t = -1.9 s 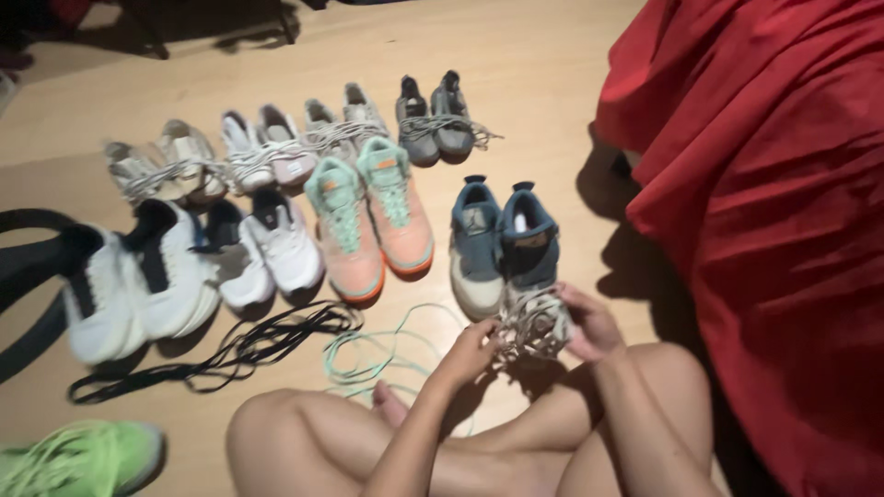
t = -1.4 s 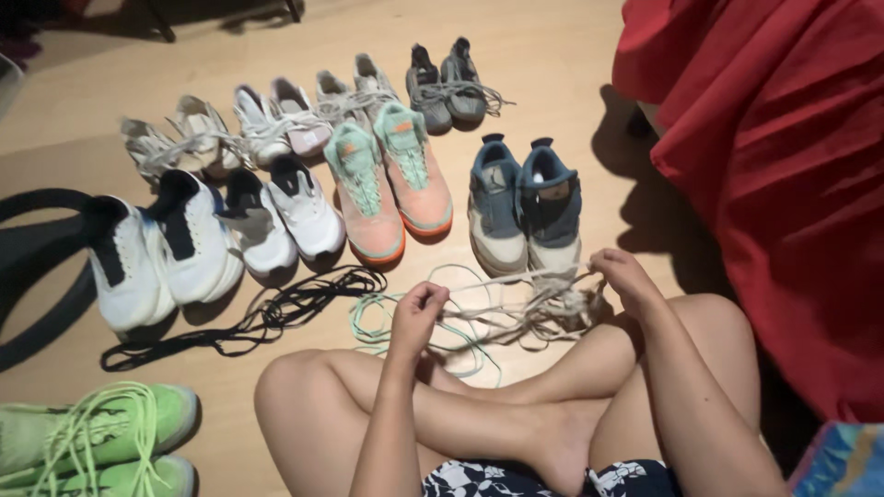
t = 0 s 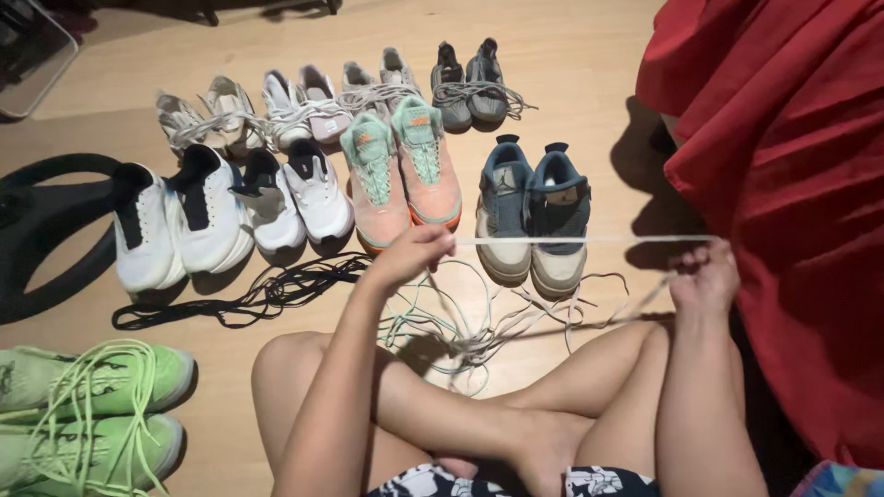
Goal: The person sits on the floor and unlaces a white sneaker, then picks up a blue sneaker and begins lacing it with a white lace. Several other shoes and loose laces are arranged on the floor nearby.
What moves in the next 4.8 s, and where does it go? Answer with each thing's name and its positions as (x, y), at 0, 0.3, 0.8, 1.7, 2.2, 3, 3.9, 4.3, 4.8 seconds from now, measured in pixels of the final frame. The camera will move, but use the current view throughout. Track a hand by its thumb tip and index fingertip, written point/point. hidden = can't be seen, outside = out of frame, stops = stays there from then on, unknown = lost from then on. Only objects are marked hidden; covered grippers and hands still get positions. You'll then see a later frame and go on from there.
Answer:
blue and beige sneaker: (557, 221) (557, 221) (557, 221) (557, 221) (557, 221) (557, 221) (556, 212) (560, 220) (585, 189)
off-white shoelace: (580, 240) (564, 268) (599, 294) (584, 240) (584, 288) (590, 306) (587, 302) (597, 295) (609, 282)
left hand: (454, 238)/(452, 253) (500, 246)/(498, 250) (465, 229)/(465, 243) (446, 234)/(455, 236) (469, 262)/(464, 264) (461, 266)/(463, 270) (529, 184)/(544, 169) (550, 198)/(562, 184) (611, 203)/(608, 196)
right hand: (719, 240)/(711, 241) (605, 239)/(624, 221) (626, 247)/(625, 245) (650, 238)/(642, 246) (508, 294)/(498, 289) (557, 275)/(550, 282) (578, 258)/(570, 259) (544, 264)/(568, 245) (616, 229)/(620, 225)

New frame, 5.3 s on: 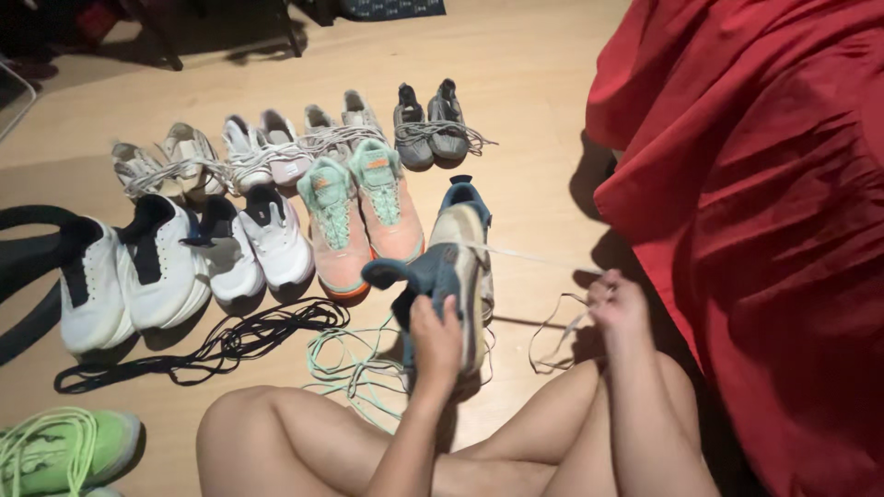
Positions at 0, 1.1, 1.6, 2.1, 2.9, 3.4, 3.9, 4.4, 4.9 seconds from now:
blue and beige sneaker: (445, 304) (257, 285) (332, 279) (435, 340) (434, 337) (440, 354) (438, 359) (442, 365) (448, 370)
off-white shoelace: (559, 297) (530, 346) (497, 330) (503, 303) (530, 321) (528, 312) (526, 315) (526, 315) (499, 321)
left hand: (452, 296)/(439, 304) (291, 309)/(288, 309) (368, 305)/(361, 316) (472, 365)/(454, 353) (472, 384)/(460, 368) (431, 340)/(430, 321) (421, 367)/(421, 339) (418, 359)/(410, 341) (451, 340)/(431, 313)
right hand: (609, 272)/(614, 272) (439, 374)/(459, 347) (503, 271)/(487, 269) (478, 201)/(458, 196) (463, 330)/(453, 295) (460, 324)/(453, 304) (462, 366)/(438, 327) (465, 361)/(448, 346) (485, 319)/(473, 315)

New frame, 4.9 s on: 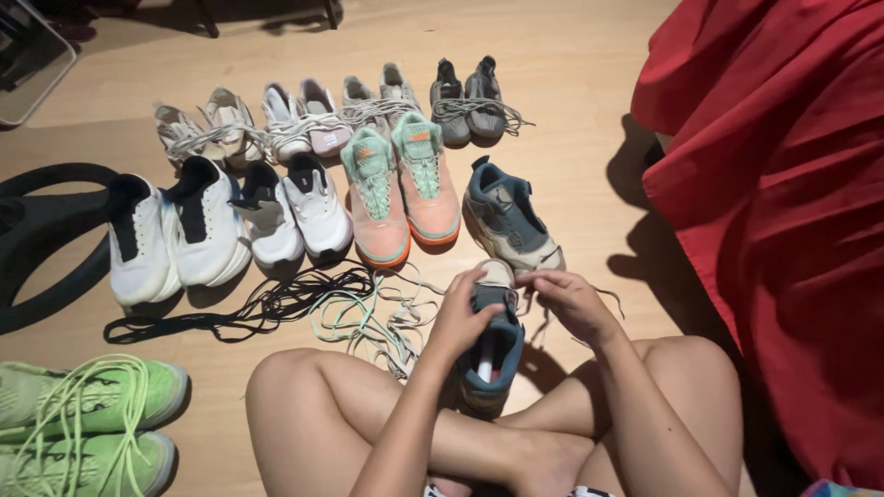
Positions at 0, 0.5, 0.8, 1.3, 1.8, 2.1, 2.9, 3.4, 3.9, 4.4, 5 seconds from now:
blue and beige sneaker: (489, 338) (506, 316) (528, 284) (519, 283) stops
off-white shoelace: (543, 294) (599, 298) (573, 329) (589, 274) (533, 230) (507, 228) (535, 205) (547, 226) (556, 278) (560, 291) (576, 275)
left hand: (493, 310)/(474, 282) (485, 321)/(480, 319) (500, 284)/(500, 280) (550, 251)/(548, 225) (434, 204)/(436, 215) (496, 217)/(492, 219) (467, 209)/(464, 217) (479, 221)/(476, 229) (503, 226)/(496, 229) (509, 257)/(490, 244) (490, 251)/(489, 251)
right hand: (534, 290)/(519, 286) (527, 313)/(526, 324) (581, 277)/(582, 288) (591, 240)/(573, 230) (614, 247)/(611, 244) (524, 231)/(519, 221) (586, 204)/(584, 202) (596, 224)/(591, 224) (531, 244)/(528, 224) (521, 228)/(514, 229) (504, 244)/(510, 245)

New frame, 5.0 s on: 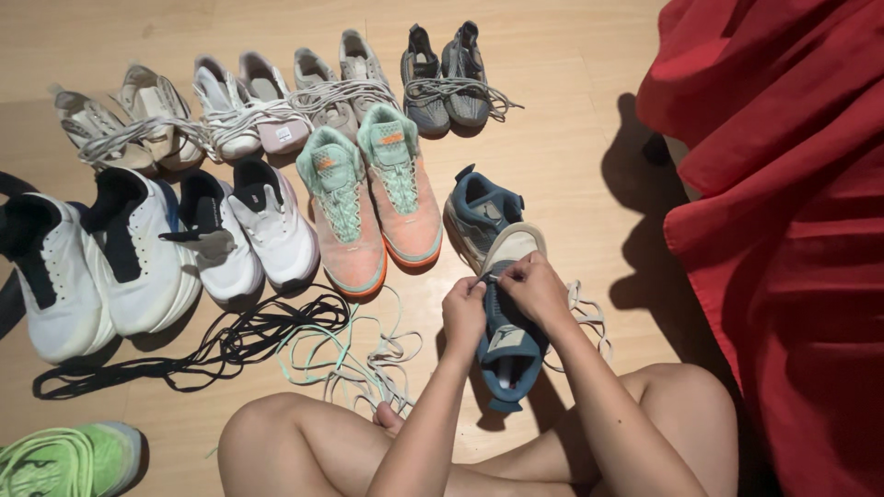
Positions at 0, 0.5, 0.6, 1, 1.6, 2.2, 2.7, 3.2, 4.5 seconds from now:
left hand: (481, 283)/(480, 280) (483, 283)/(483, 281) (486, 286)/(484, 283) (494, 290)/(488, 281) (500, 287)/(493, 274) (503, 288)/(502, 275) (503, 288)/(495, 282) (508, 289)/(501, 280) (496, 283)/(491, 281)

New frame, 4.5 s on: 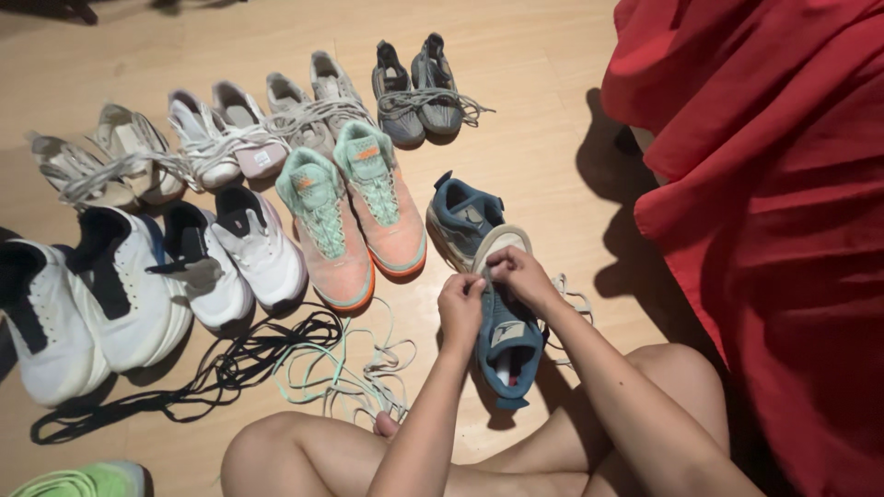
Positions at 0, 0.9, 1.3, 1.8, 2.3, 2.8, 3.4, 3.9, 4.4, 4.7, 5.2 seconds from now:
blue and beige sneaker: (507, 318) (514, 329) (510, 330) (521, 343) stops
off-white shoelace: (569, 306) (475, 278) (477, 283) (549, 293) (519, 268) (515, 264) (511, 272) (494, 286) (469, 301) (482, 309) (490, 307)
left hand: (481, 283)/(476, 281) (338, 238)/(341, 241) (411, 276)/(400, 254) (504, 276)/(503, 273) (433, 251)/(441, 255) (458, 259)/(458, 263) (440, 275)/(439, 277) (425, 282)/(424, 278) (449, 271)/(447, 271) (500, 275)/(500, 281) (494, 273)/(489, 271)
right hand: (493, 276)/(489, 264) (482, 282)/(481, 275) (507, 280)/(506, 279) (547, 289)/(545, 300) (555, 275)/(553, 285) (557, 271)/(556, 282) (565, 276)/(566, 290) (569, 284)/(568, 297) (550, 283)/(552, 297) (533, 280)/(531, 290) (541, 286)/(540, 295)

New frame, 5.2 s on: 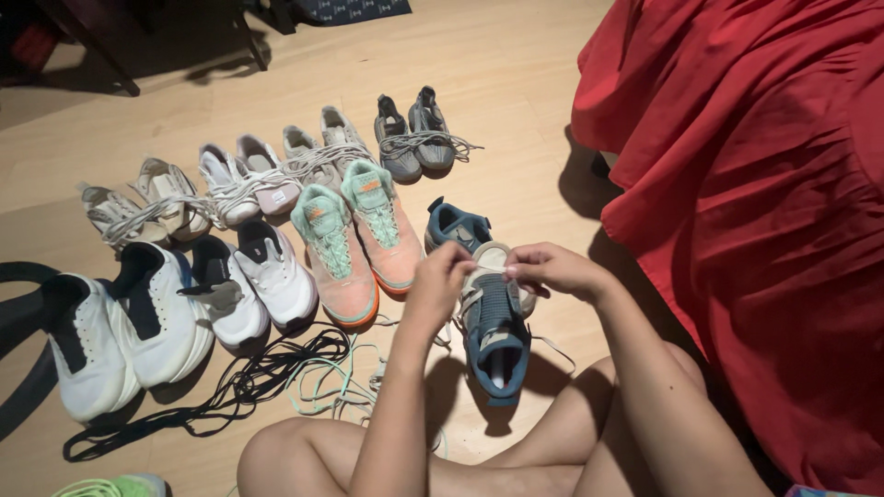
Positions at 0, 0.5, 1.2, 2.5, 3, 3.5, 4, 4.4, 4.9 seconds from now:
blue and beige sneaker: (496, 326) (496, 326) (496, 326) (496, 313) (496, 317) (497, 307) stops
off-white shoelace: (467, 294) (468, 298) (464, 286) (430, 311) (430, 315) (431, 307) stops
left hand: (468, 264)/(464, 263) (473, 264)/(468, 270) (440, 279)/(436, 284) (499, 275)/(495, 277) (506, 278)/(502, 279) (505, 272)/(503, 274) stops
right hand: (508, 273)/(509, 282) (496, 274)/(499, 285) (521, 271)/(524, 285) (518, 288)/(517, 284) (521, 291)/(516, 285) (515, 284)/(514, 276) (513, 285)/(513, 274) (519, 285)/(517, 279) (509, 285)/(511, 272)

